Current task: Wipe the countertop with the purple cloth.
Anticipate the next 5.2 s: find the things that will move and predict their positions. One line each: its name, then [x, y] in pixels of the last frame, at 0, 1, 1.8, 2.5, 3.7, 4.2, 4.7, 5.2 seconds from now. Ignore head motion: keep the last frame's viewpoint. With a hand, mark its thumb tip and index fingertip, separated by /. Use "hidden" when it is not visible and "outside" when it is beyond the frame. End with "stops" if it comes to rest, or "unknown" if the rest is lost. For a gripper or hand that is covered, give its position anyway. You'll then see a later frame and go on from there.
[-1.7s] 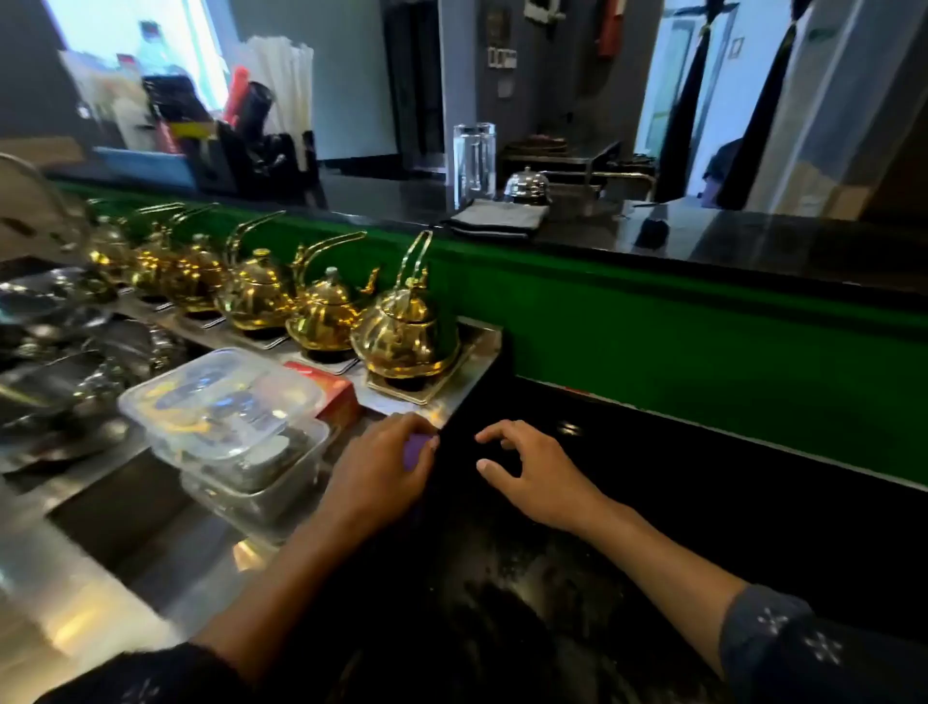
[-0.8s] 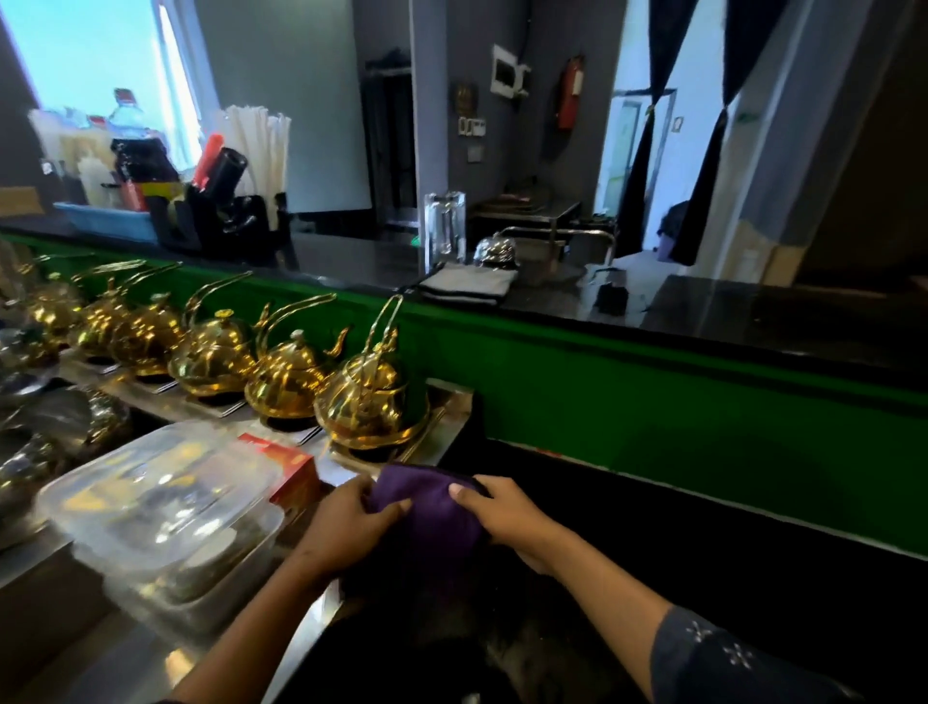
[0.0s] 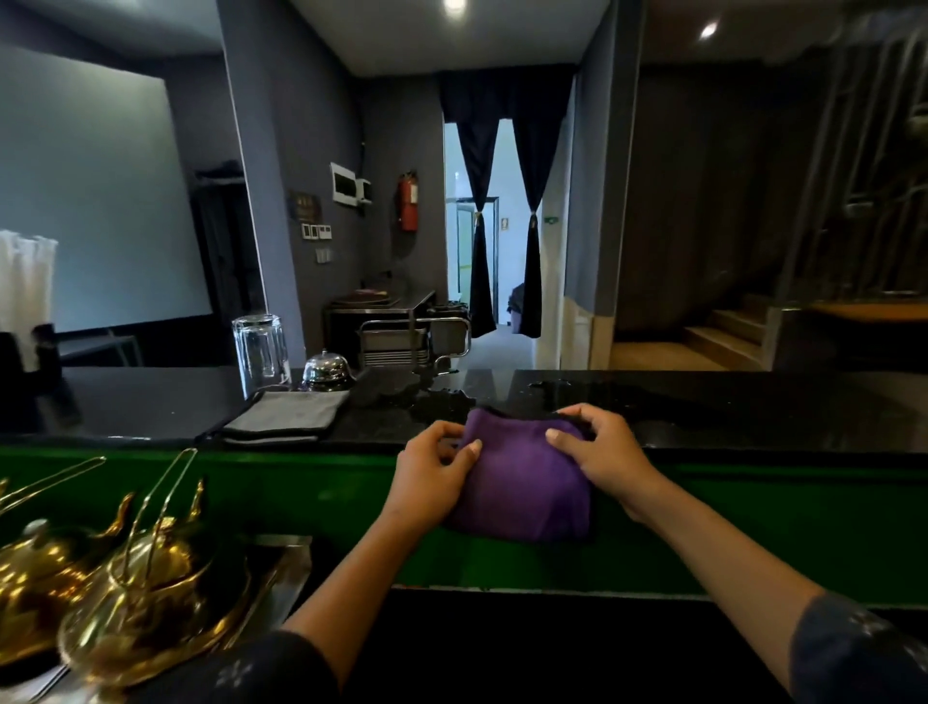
purple cloth: [519, 476] [510, 407] [549, 417] [501, 418] [461, 367] [431, 377] [439, 387] [418, 382]
left hand: [479, 445]/[475, 439] [383, 410]/[370, 392] [384, 412]/[372, 392] [381, 410]/[363, 385] [350, 396]/[344, 378] [348, 392]/[344, 378] stops
right hand: [546, 433]/[547, 417] [468, 393]/[488, 378] [494, 402]/[515, 383] [446, 407]/[465, 388] [465, 334]/[452, 346] [385, 366]/[396, 360] [402, 378]/[413, 369] [416, 358]/[412, 376]

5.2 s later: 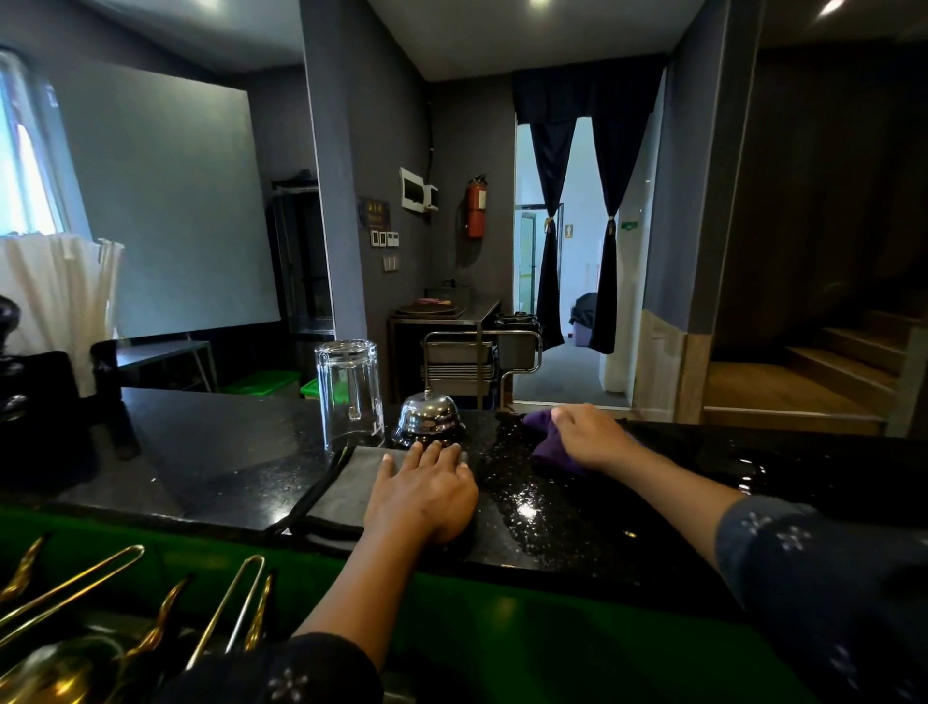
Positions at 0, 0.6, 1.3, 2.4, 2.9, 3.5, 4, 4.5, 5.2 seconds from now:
purple cloth: [557, 440] [540, 457] [559, 505] [727, 452] [742, 545] [754, 460] [859, 533] [881, 537] [915, 468]
left hand: [466, 460]/[457, 434] [466, 461]/[457, 434] [462, 463]/[458, 439] [492, 465]/[463, 425] [580, 483]/[551, 449] [580, 483]/[557, 449] [611, 476]/[575, 440] [697, 484]/[642, 447] [706, 487]/[647, 449]
right hand: [556, 407]/[545, 430] [503, 443]/[482, 425] [499, 483]/[497, 450] [664, 428]/[668, 409] [658, 521]/[634, 476] [684, 436]/[683, 416] [772, 503]/[740, 467] [806, 510]/[767, 474] [834, 444]/[826, 424]

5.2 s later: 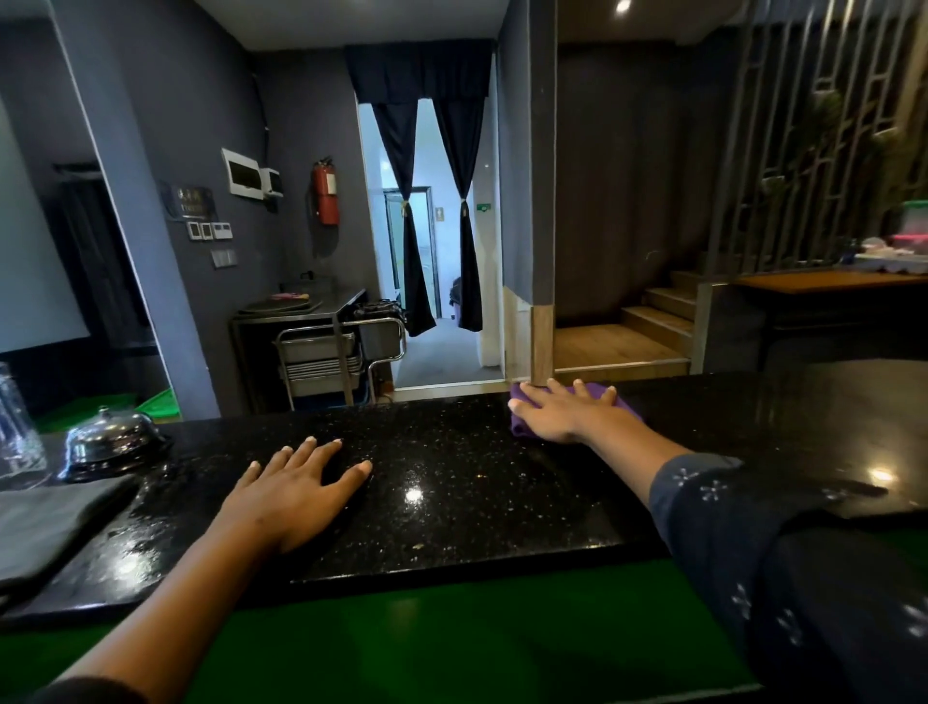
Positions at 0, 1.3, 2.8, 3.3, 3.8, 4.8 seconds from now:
purple cloth: [571, 409] [700, 486] [653, 418] [631, 397] [573, 426] [686, 462]
left hand: [365, 464]/[340, 434] [366, 467]/[338, 439] [517, 456]/[484, 427] [514, 456]/[484, 425] [512, 456]/[487, 428] [442, 426]/[411, 398]
right hand: [509, 400]/[521, 382] [620, 469]/[620, 433] [592, 387]/[608, 383] [602, 378]/[595, 367] [512, 409]/[506, 398] [632, 440]/[608, 418]

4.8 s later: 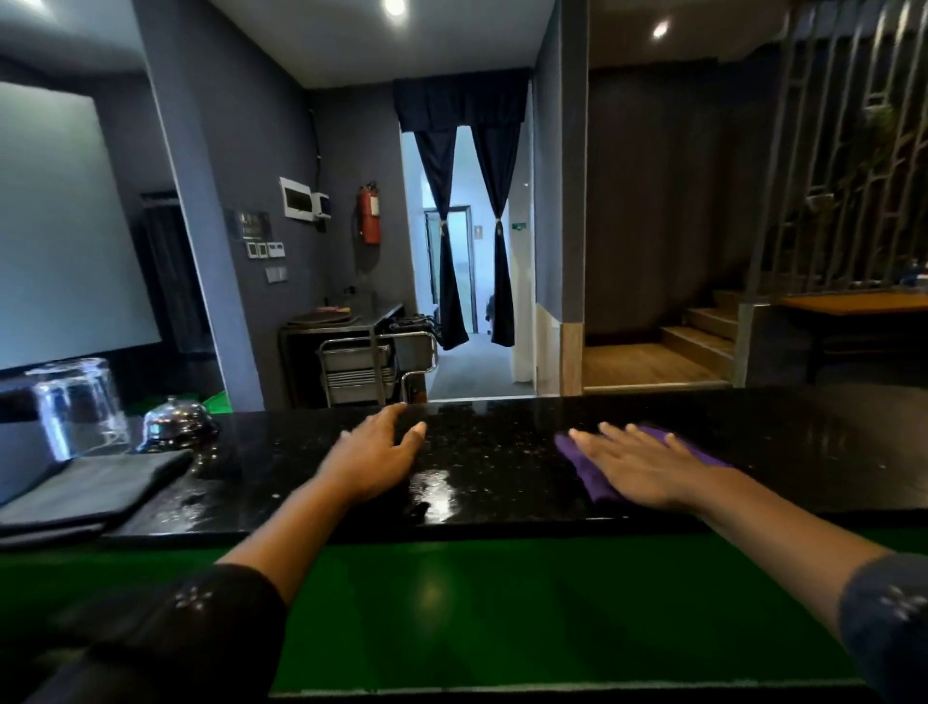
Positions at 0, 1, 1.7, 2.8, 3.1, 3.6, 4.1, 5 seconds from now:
purple cloth: [635, 464] [344, 508] [313, 466] [325, 460] [365, 485] [482, 462] [384, 484] [396, 500]
left hand: [424, 421]/[404, 399] [216, 481]/[224, 456] [215, 473]/[213, 449] [214, 477]/[215, 451] [209, 479]/[213, 455] [219, 476]/[217, 451] [311, 462]/[302, 440] [286, 456]/[287, 436]
right hand: [586, 443]/[574, 425] [271, 492]/[287, 466] [257, 452]/[271, 436] [257, 445]/[284, 430] [305, 466]/[319, 449] [408, 435]/[445, 419] [318, 462]/[336, 444] [321, 486]/[345, 455]

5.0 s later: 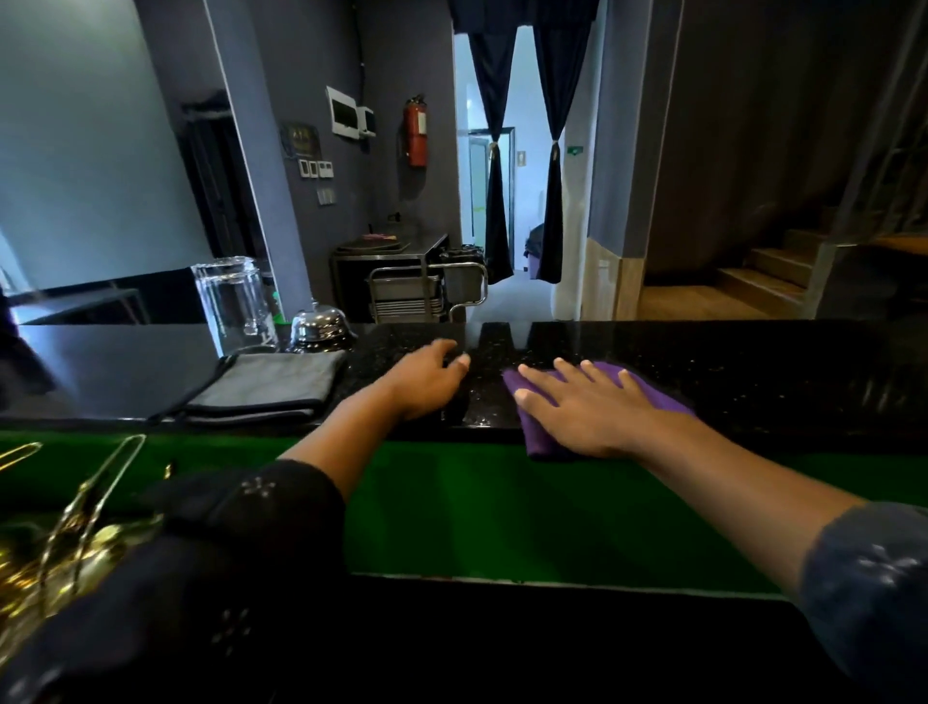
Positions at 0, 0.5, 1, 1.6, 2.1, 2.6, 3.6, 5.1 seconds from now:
purple cloth: [589, 408] [485, 359] [456, 380] [507, 376] [615, 402] [581, 348] [743, 390] outside
left hand: [467, 360]/[452, 343] [335, 370]/[342, 346] [331, 368]/[339, 341] [339, 357]/[342, 346] [464, 349]/[443, 330] [522, 362]/[499, 340] [518, 364]/[496, 342] [778, 368]/[721, 350]
right hand: [517, 389]/[519, 363] [418, 346]/[444, 328] [409, 367]/[413, 350] [442, 361]/[458, 342] [540, 384]/[548, 358] [524, 332]/[540, 319] [681, 375]/[668, 353] [869, 349]/[851, 333]

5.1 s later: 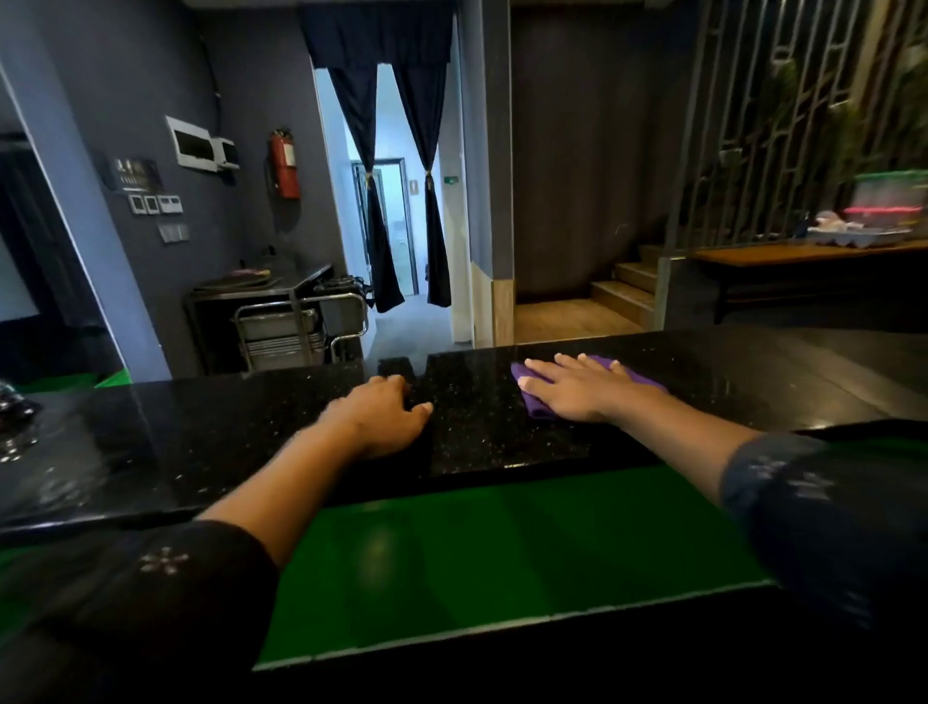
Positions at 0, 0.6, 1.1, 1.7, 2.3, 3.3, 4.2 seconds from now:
purple cloth: [580, 386] [585, 355] [647, 387] [703, 443] [712, 374] [695, 337] [671, 369]
left hand: [431, 405]/[404, 390] [491, 386]/[477, 365] [488, 390]/[473, 370] [489, 391]/[472, 371] [615, 387]/[584, 371] [608, 380]/[582, 360] [603, 372]/[574, 357]
right hand: [520, 377]/[529, 359] [546, 348]/[552, 336] [598, 379]/[588, 360] [638, 416]/[629, 388] [645, 357]/[648, 344] [660, 326]/[660, 321] [604, 364]/[610, 346]

